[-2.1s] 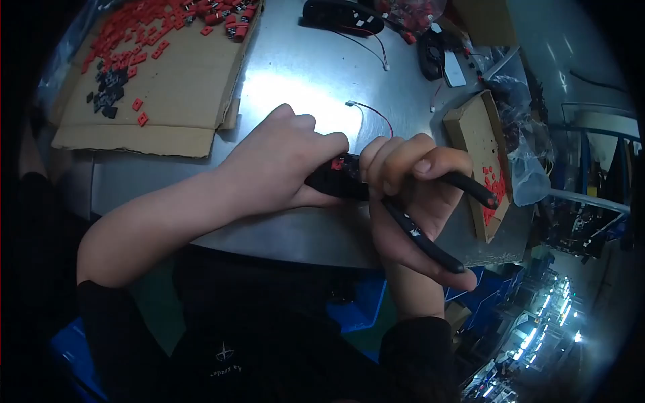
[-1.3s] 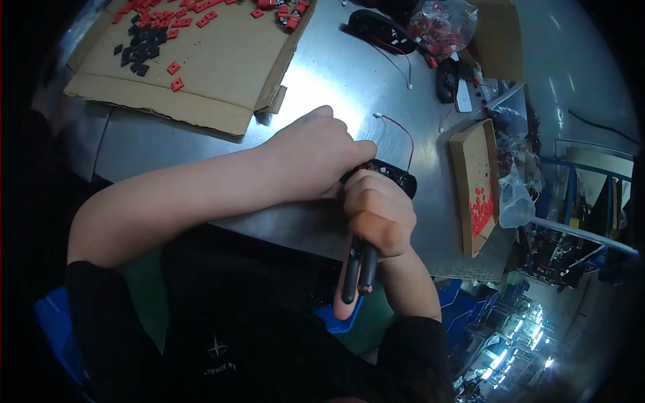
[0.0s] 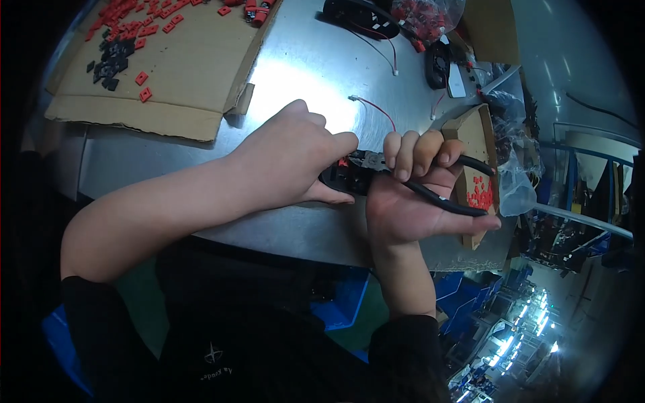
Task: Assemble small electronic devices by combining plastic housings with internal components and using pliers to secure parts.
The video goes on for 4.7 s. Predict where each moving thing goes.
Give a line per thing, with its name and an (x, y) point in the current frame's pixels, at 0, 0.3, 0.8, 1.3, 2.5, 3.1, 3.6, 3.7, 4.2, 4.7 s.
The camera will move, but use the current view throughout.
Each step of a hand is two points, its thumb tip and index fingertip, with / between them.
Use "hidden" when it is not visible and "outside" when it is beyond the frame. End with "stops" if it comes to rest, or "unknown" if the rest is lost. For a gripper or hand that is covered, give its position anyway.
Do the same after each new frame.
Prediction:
black-handled cutting pliers: (418, 179) (412, 203) (476, 187) (397, 168) (449, 202) (433, 208) (422, 214) (415, 206) (402, 162) (449, 201)
black oval plastic housing: (351, 175) (348, 175) (356, 166) (307, 189) (344, 183) (348, 185) (354, 190) (352, 190) (364, 190) (351, 185)
left hand: (342, 201)/(334, 155) (343, 201)/(329, 156) (341, 192)/(352, 142) (348, 148)/(339, 182) (336, 207)/(344, 157) (338, 206)/(338, 163) (336, 208)/(340, 161) (341, 199)/(336, 162) (338, 199)/(332, 166) (345, 208)/(332, 168)
right hand: (502, 230)/(446, 160) (471, 296)/(430, 186) (515, 237)/(499, 155) (379, 174)/(399, 135) (510, 280)/(507, 158) (521, 281)/(486, 154) (488, 317)/(440, 168) (493, 311)/(423, 152) (502, 113)/(389, 88) (543, 259)/(497, 138)

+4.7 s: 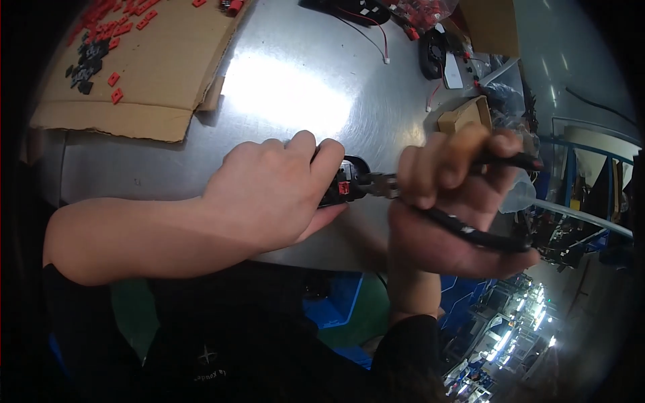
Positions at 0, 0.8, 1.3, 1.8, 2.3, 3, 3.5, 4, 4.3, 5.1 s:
black-handled cutting pliers: (443, 204) (423, 204) (430, 193) (437, 243) (421, 240) (402, 208) (426, 251) (419, 243) (410, 249) (436, 255)
black oval plastic housing: (336, 183) (338, 188) (345, 183) (327, 193) (328, 199) (329, 204) (328, 198) (330, 201) stops
left hand: (329, 208)/(314, 165) (329, 210)/(319, 168) (334, 209)/(327, 150) (323, 214)/(326, 161) (321, 219)/(327, 170) (323, 226)/(318, 181) (322, 221)/(320, 172) (316, 224)/(324, 174) (321, 222)/(324, 176) (319, 228)/(329, 174)
right hand: (550, 271)/(502, 129) (530, 274)/(442, 133) (527, 233)/(459, 131) (513, 313)/(517, 203) (502, 310)/(473, 173) (536, 230)/(390, 128) (505, 325)/(498, 188) (505, 318)/(470, 166) (485, 340)/(444, 175) (516, 321)/(500, 207)

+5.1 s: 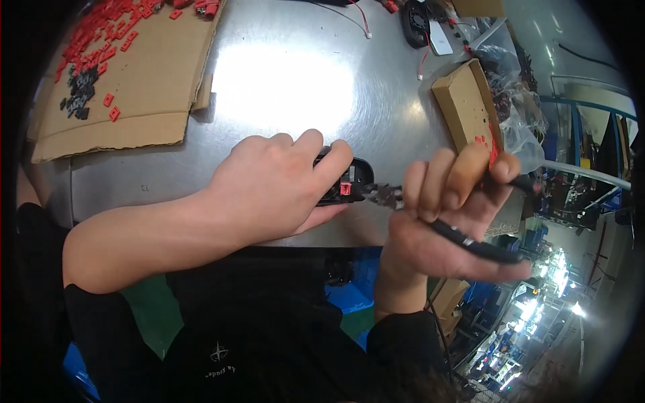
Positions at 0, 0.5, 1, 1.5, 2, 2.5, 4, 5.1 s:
black-handled cutting pliers: (443, 217) (436, 232) (393, 237) (399, 201) (457, 209) (472, 188) (441, 176) (476, 153)
black oval plastic housing: (336, 181) (337, 187) (340, 187) (354, 181) (349, 177) (341, 184) (334, 180) (323, 156)
left hand: (327, 207)/(330, 153) (325, 207)/(334, 152) (327, 206)/(329, 152) (338, 194)/(326, 151) (330, 198)/(332, 151) (324, 197)/(331, 152) (329, 203)/(335, 146) (333, 182)/(325, 129)
right hand: (536, 282)/(502, 158) (514, 304)/(478, 202) (425, 368)/(413, 178) (534, 256)/(391, 152) (534, 244)/(439, 208) (535, 190)/(427, 207) (559, 197)/(444, 100) (555, 175)/(509, 104)

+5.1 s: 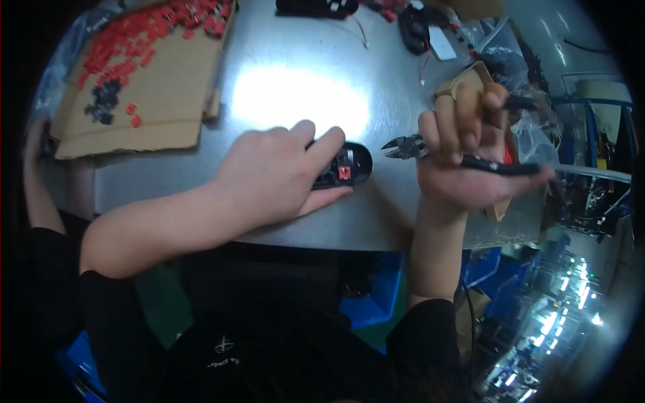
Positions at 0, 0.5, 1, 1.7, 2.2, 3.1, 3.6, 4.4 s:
black-handled cutting pliers: (469, 156) (424, 104) (430, 101) (401, 97) stops
black oval plastic housing: (331, 167) outside outside stops
black oval plastic housing: (316, 7) (316, 7) (348, 13) (203, 308) (205, 306) (327, 61) (332, 108) (358, 117)
red switch component: hidden hidden hidden hidden hidden (346, 81) (352, 103) (331, 129)
left hand: (338, 191)/(329, 141) outside (334, 36)/(340, 4) (221, 300)/(236, 246) (228, 302)/(231, 257) (292, 36)/(337, 61) (295, 80)/(333, 103) (324, 117)/(333, 77)
right hand: (556, 172)/(490, 101) (479, 101)/(431, 66) (476, 84)/(417, 55) (198, 95)/(192, 57) (212, 25)/(210, 15) (349, 86)/(347, 66) (349, 116)/(362, 94) (329, 145)/(344, 126)

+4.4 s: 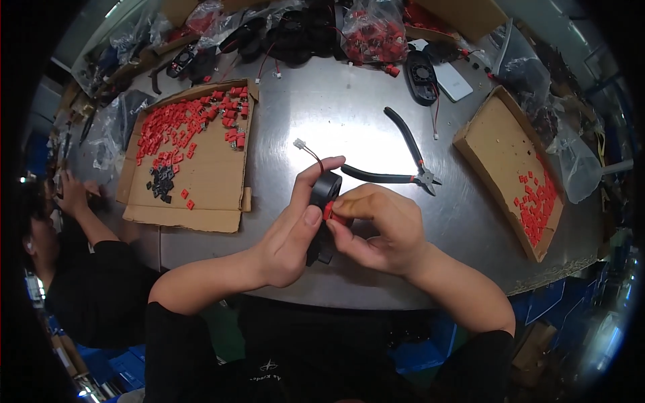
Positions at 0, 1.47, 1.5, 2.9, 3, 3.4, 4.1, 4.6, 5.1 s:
black oval plastic housing: (322, 214) (326, 192) (326, 193) (354, 216) (348, 221) (310, 208) (314, 211) stops
left hand: (315, 205)/(330, 157) (339, 206)/(339, 173) (339, 207)/(337, 173) (344, 229)/(354, 152) (339, 230)/(347, 145) (324, 231)/(323, 171) (328, 229)/(318, 189) (324, 222)/(314, 186) (308, 208)/(304, 195)
right hand: (332, 222)/(338, 206) (340, 215)/(346, 199) (341, 215)/(345, 200) (356, 227)/(355, 185) (359, 226)/(345, 184) (352, 224)/(345, 211) (342, 259)/(328, 229) (344, 226)/(336, 208) (338, 246)/(336, 210)

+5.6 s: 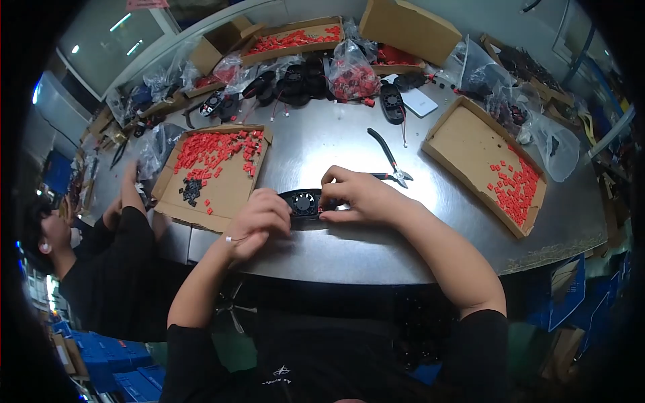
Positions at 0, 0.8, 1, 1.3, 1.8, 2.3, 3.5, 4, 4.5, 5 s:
black oval plastic housing: (304, 204) (319, 205) (317, 207) (318, 209) (321, 213) (330, 209) (331, 207) (320, 211) stops
red switch component: hidden hidden (322, 213) (324, 212) (326, 216) (336, 213) hidden (328, 212) stops
small red square clip: hidden hidden hidden hidden hidden hidden (350, 159) (345, 167) (333, 203) (334, 195)
left hand: (269, 229)/(285, 228) (313, 199)/(316, 178) (312, 214)/(318, 186) (316, 228)/(319, 191) (318, 233)/(319, 195) (332, 226)/(330, 194) (333, 220)/(324, 197) (325, 224)/(318, 198) stops
right hand: (326, 219)/(328, 206) (329, 225)/(331, 208) (331, 227)/(333, 211) (336, 213)/(338, 193) (359, 164)/(361, 186) (356, 173)/(364, 183) (361, 163)/(370, 158) (345, 171)/(344, 163) (342, 191)/(336, 178) (340, 192)/(336, 184)

